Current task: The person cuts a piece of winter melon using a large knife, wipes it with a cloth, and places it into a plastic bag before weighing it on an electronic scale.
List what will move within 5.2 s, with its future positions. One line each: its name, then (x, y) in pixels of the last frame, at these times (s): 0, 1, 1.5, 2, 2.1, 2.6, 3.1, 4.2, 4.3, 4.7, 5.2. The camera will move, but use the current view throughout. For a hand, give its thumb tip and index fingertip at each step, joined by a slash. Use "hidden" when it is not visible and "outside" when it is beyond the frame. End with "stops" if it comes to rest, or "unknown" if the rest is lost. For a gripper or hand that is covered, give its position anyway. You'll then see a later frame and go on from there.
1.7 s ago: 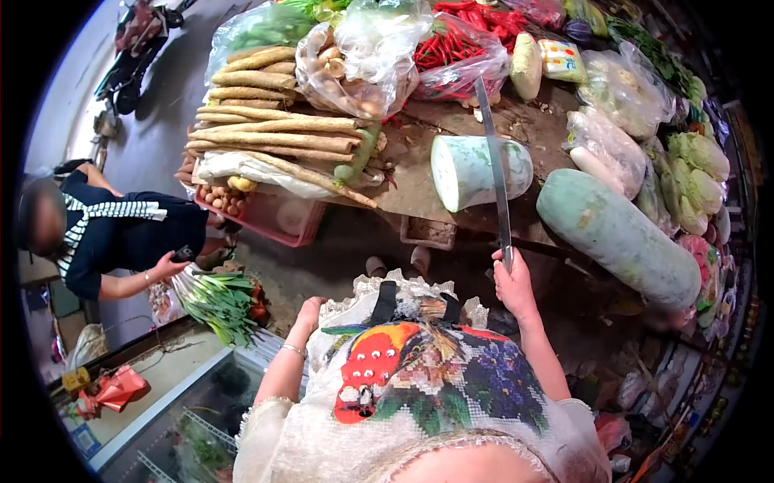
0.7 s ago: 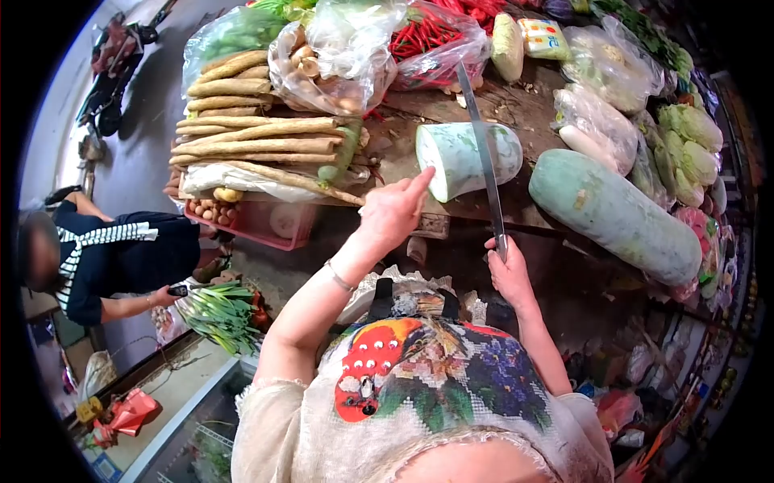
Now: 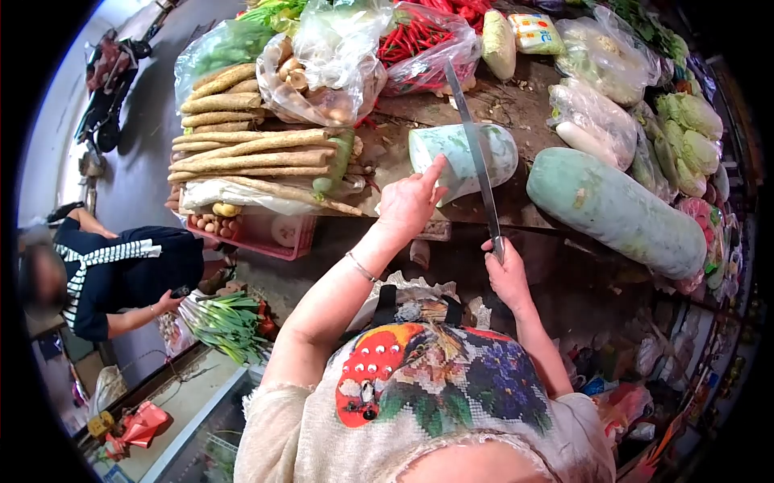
large knife: (479, 159) (516, 153) (513, 148) (514, 141) (511, 152) (510, 151) (505, 140) (499, 142) (499, 142) (488, 167) (485, 160)
cut chunk of winter melon: (463, 161) (465, 154) (465, 149) (462, 139) stops
small pale piece of food: hidden hidden hidden hidden hidden hidden (427, 143) (428, 138) (437, 109) (487, 110) (525, 113)
left hand: (442, 190)/(442, 157) (443, 179)/(439, 145) (446, 176)/(436, 132) (440, 152)/(430, 113) (441, 149)/(431, 111) (440, 150)/(431, 119) (441, 150)/(432, 118) (444, 142)/(436, 116) (449, 109)/(443, 100) (541, 112)/(535, 104) (529, 120)/(521, 114)
right hand: (488, 257)/(487, 251) (519, 239)/(518, 233) (519, 231)/(518, 225) (519, 227)/(516, 221) (518, 230)/(515, 225) (511, 228)/(511, 224) (514, 219)/(514, 217) (507, 213)/(507, 213) (506, 212)/(507, 212) (495, 231)/(497, 224) (488, 226)/(491, 223)

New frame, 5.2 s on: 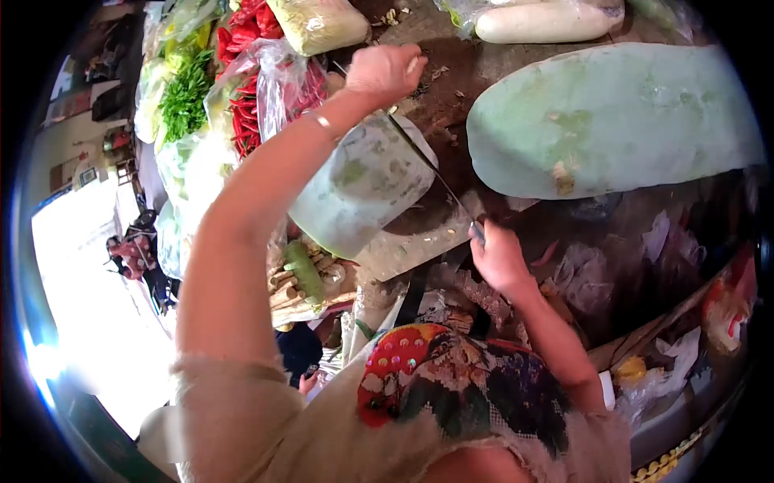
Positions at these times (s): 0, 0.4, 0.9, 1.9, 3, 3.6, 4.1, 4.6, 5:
large knife: (423, 158) (430, 163) (412, 144) (331, 209) stops
cut chunk of winter melon: (363, 185) (363, 185) (363, 185) (317, 247) (309, 280) (320, 266) stops
small pale piece of food: (414, 64) (364, 89) (278, 148) (295, 291) (294, 323) (316, 335) (405, 395) (417, 392) (403, 394)
left hand: (425, 69)/(412, 68) (424, 77)/(413, 76) (294, 130)/(289, 126) (319, 291)/(277, 268) (303, 327)/(281, 285) (317, 321)/(295, 313) (401, 371)/(360, 369) (418, 375)/(395, 374) (405, 376)/(379, 375)
right hand: (471, 245)/(477, 233) (473, 231)/(486, 208) (466, 221)/(475, 197) (341, 279)/(327, 191) (292, 288)/(285, 229) (299, 199)/(257, 230) (291, 290)/(268, 287) (312, 296)/(283, 301) (314, 297)/(289, 303)

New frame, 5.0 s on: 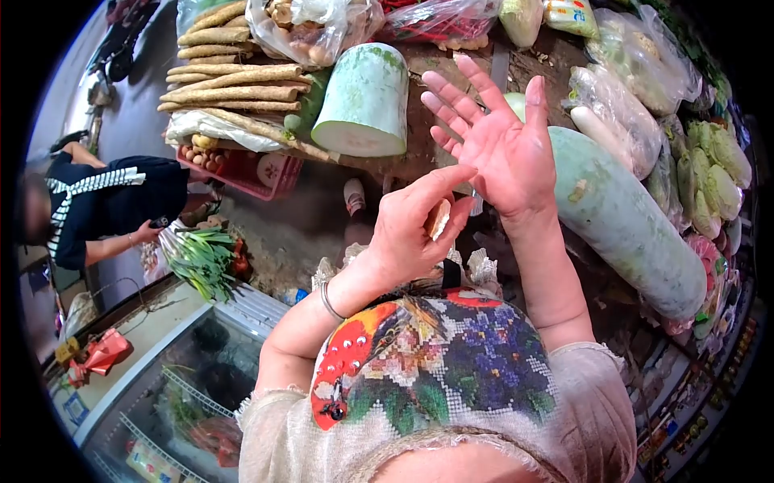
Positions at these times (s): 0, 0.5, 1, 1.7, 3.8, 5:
small pale piece of food: (439, 220) (445, 219) (439, 217) (433, 205) (450, 214) (337, 262)
left hand: (462, 201)/(470, 170) (465, 200)/(475, 178) (462, 199)/(471, 175) (456, 188)/(461, 163) (450, 195)/(463, 147) (341, 262)/(333, 241)
right hand: (543, 79)/(460, 62) (531, 77)/(451, 65) (519, 75)/(441, 67) (517, 69)/(440, 61) (519, 73)/(458, 64) (431, 187)/(419, 174)

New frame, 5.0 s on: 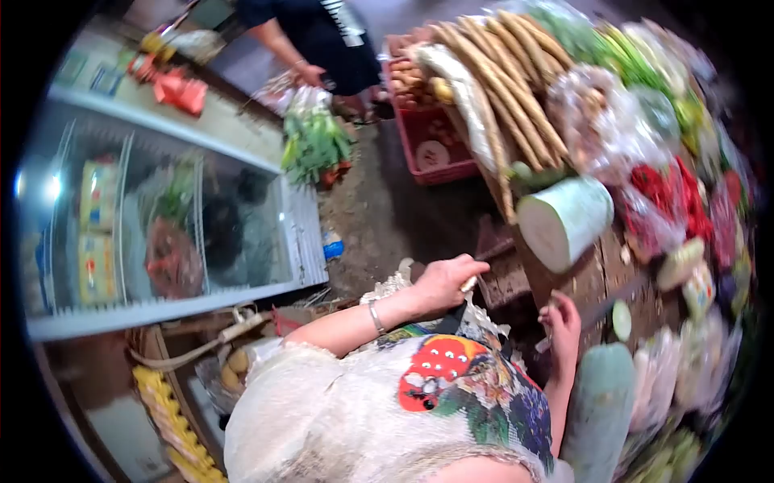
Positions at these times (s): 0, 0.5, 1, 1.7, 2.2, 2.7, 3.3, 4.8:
small pale piece of food: (468, 284) (376, 281) (343, 294) (376, 328) hidden hidden hidden (364, 323)
left hand: (468, 286)/(483, 271) (376, 284)/(377, 278) (351, 292)/(348, 290) (380, 325)/(378, 325) (381, 334)/(380, 330) (379, 331)/(381, 331) (377, 335)/(379, 335) (362, 321)/(364, 321)
right hand: (551, 306)/(552, 292) (458, 285)/(459, 267) (427, 290)/(432, 278) (465, 321)/(468, 315) (461, 338)/(465, 335) (459, 339)/(462, 339) (460, 337)/(464, 335) (460, 319)/(464, 314)

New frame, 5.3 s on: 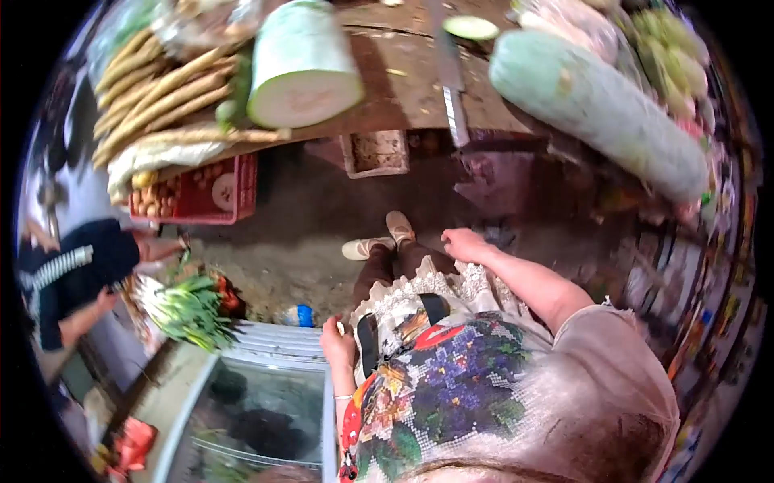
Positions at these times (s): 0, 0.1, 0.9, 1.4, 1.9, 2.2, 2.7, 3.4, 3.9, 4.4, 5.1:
cut chunk of winter melon: (304, 66) (304, 66) (304, 66) (304, 66) (304, 66) (304, 66) (304, 66) (304, 66) (304, 66) (306, 92) (333, 116)
dark grey cloth: (493, 235) (493, 235) (493, 235) (493, 235) (497, 239) (490, 237) (487, 247) (370, 94) (379, 95) (350, 70) (321, 41)
small pale piece of food: (341, 328) (344, 316) hidden hidden hidden hidden hidden (254, 221) (272, 135) (296, 137) (298, 128)
left hand: (348, 325)/(342, 318) (351, 315)/(345, 306) (377, 278)/(367, 279) (430, 253)/(431, 252) (429, 239)/(427, 231) (441, 266)/(437, 261) (442, 274)/(436, 274) (260, 204)/(255, 197) (279, 124)/(272, 104) (290, 132)/(289, 103) (380, 134)/(377, 99)
right hand: (448, 247)/(445, 238) (458, 249)/(456, 241) (472, 300)/(471, 294) (494, 258)/(489, 261) (491, 240)/(490, 241) (507, 248)/(504, 247) (519, 253)/(519, 246) (296, 96)/(307, 65) (323, 26)/(326, 24) (295, 25)/(296, 21) (285, 89)/(281, 76)

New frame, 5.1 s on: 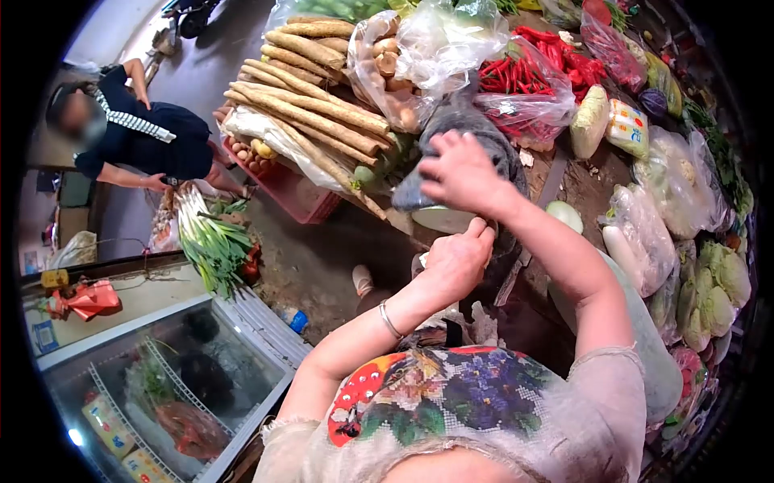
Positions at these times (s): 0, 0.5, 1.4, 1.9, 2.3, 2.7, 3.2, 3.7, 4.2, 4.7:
cut chunk of winter melon: (445, 211) (457, 185) (471, 197) (468, 196) (472, 204) (474, 221) (476, 223) (482, 228) (480, 215) (480, 216)
dark grey cloth: (474, 151) (507, 201) (503, 152) (475, 143) (501, 159) (487, 159) (464, 166) (501, 167) (529, 169) (517, 173)
small pale piece of food: (428, 220) (433, 216) (405, 253) (397, 243) (384, 226) (388, 269) (393, 276) (396, 282) hidden hidden
left hand: (472, 257)/(486, 231) (440, 207)/(437, 183) (471, 238)/(467, 218) (466, 227)/(464, 206) (454, 232)/(456, 191) (445, 260)/(455, 237) (442, 268)/(459, 242) (444, 274)/(460, 254) (454, 239)/(461, 213) (453, 249)/(464, 223)
right hand: (432, 177)/(434, 162) (479, 128)/(490, 121) (482, 139)/(488, 134) (476, 142)/(483, 138) (506, 170)/(514, 163) (502, 179)/(498, 169) (464, 166)/(475, 172) (499, 177)/(495, 185) (537, 201)/(536, 189) (540, 176)/(538, 170)

